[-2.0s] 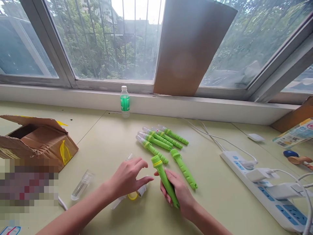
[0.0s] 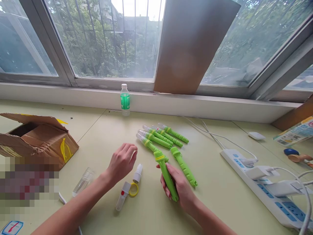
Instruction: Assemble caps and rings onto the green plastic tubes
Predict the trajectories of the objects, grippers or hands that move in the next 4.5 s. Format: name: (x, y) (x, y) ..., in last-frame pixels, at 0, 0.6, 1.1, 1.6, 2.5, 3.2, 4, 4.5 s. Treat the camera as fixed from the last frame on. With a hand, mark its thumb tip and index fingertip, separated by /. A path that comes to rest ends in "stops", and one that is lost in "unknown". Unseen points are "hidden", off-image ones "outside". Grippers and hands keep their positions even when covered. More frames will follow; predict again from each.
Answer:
green plastic tube: (167, 176) (167, 176) (166, 176) (158, 172) (156, 178) (160, 173) (165, 186) (158, 179)
clear plastic cap: hidden hidden (132, 155) (135, 158) (139, 172) (137, 161) (140, 162) (138, 169)
left hand: (135, 152)/(137, 154) (132, 157)/(134, 153) (141, 157)/(135, 148) (140, 159)/(141, 153) (141, 168)/(147, 163) (140, 155)/(140, 149) (143, 159)/(142, 151) (142, 155)/(141, 159)
right hand: (168, 164)/(158, 168) (167, 164)/(158, 169) (164, 166)/(159, 169) (156, 177)/(155, 169) (160, 183)/(152, 175) (163, 178)/(158, 170) (160, 177)/(156, 186) (158, 184)/(153, 175)

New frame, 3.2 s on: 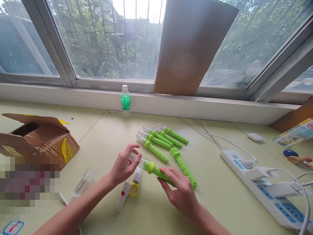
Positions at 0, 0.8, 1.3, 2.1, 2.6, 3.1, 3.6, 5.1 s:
green plastic tube: (160, 174) (165, 186) (158, 180) (154, 182) (157, 176) (156, 183) (155, 182) (159, 176)
clear plastic cap: (137, 161) (141, 162) (139, 169) (139, 173) (138, 170) (139, 173) (140, 173) (141, 165)
left hand: (141, 156)/(140, 149) (143, 160)/(143, 152) (143, 155)/(141, 160) (141, 159)/(139, 168) (141, 155)/(139, 167) (145, 168)/(141, 169) (142, 160)/(139, 166) (141, 161)/(142, 156)
right hand: (163, 179)/(158, 171) (160, 177)/(156, 186) (158, 184)/(153, 176) (158, 186)/(152, 178) (159, 180)/(152, 173) (156, 186)/(148, 183) (155, 187)/(149, 180) (157, 182)/(151, 171)

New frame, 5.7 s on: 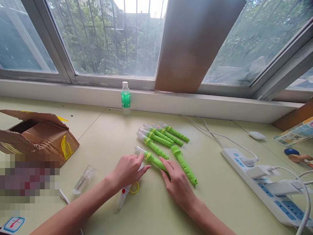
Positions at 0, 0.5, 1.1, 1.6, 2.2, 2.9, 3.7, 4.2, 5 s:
green plastic tube: (157, 163) (162, 157) stops
green plastic tube: (184, 164) (184, 164) (184, 164) (178, 157) (179, 155) (183, 156) (169, 168) (171, 168) (164, 172)
yellow plastic ring: (134, 187) (132, 184) (130, 180) (150, 185) (160, 185) (165, 192) (159, 200) (153, 189) (143, 157)
white and clear insert with red dot: (123, 195) (123, 195) (123, 195) (105, 193) (100, 195) stops
left hand: (148, 166)/(139, 166) (145, 189)/(143, 193) (136, 197)/(139, 198) (150, 200)/(155, 205) (160, 198)/(164, 199) (165, 204)/(169, 202) (159, 191)/(161, 192) (157, 197)/(156, 183) (145, 158)/(147, 160)
right hand: (165, 171)/(159, 158) (168, 165)/(167, 153) (171, 164)/(171, 152) (179, 166)/(174, 152) (183, 167)/(179, 152) (184, 160)/(185, 150) (170, 174)/(168, 163) (171, 173)/(170, 162) (168, 179)/(160, 167)

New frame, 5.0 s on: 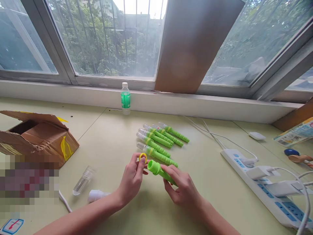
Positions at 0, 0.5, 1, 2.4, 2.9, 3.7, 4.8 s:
yellow plastic ring: (143, 158) (146, 161) (149, 164) (153, 165) (153, 167) (151, 165) (149, 165)
left hand: (145, 159)/(147, 160) (146, 165)/(149, 162) (148, 170)/(153, 162) (156, 176)/(151, 170) (154, 176)/(151, 175) (156, 179)/(147, 171) (157, 178)/(146, 170)
right hand: (168, 180)/(160, 168) (168, 180)/(159, 167) (168, 177)/(158, 166) (168, 178)/(158, 166) (165, 179)/(157, 167) (161, 184)/(154, 169) (157, 185)/(150, 173)

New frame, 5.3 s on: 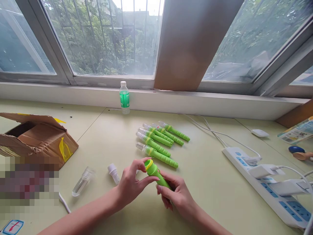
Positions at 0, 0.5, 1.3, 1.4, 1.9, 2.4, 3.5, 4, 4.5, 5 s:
green plastic tube: (159, 178) (162, 183) (161, 179) (161, 178) (163, 183) (161, 177) (161, 177) (161, 177) (161, 178) (163, 181)
left hand: (157, 178)/(145, 170) (157, 178)/(148, 170) (157, 179)/(149, 169) (157, 179)/(150, 165) (154, 175)/(149, 167) (155, 175)/(149, 167) (155, 176)/(152, 162) (155, 176)/(152, 162) (154, 175)/(149, 172) (155, 177)/(151, 165)
right hand: (156, 186)/(151, 180) (158, 184)/(153, 184) (155, 182)/(158, 183) (157, 182)/(158, 182) (160, 177)/(152, 182) (156, 181)/(156, 181) (156, 180)/(155, 179) (157, 180)/(155, 178) (156, 181)/(154, 180) (158, 179)/(153, 175)

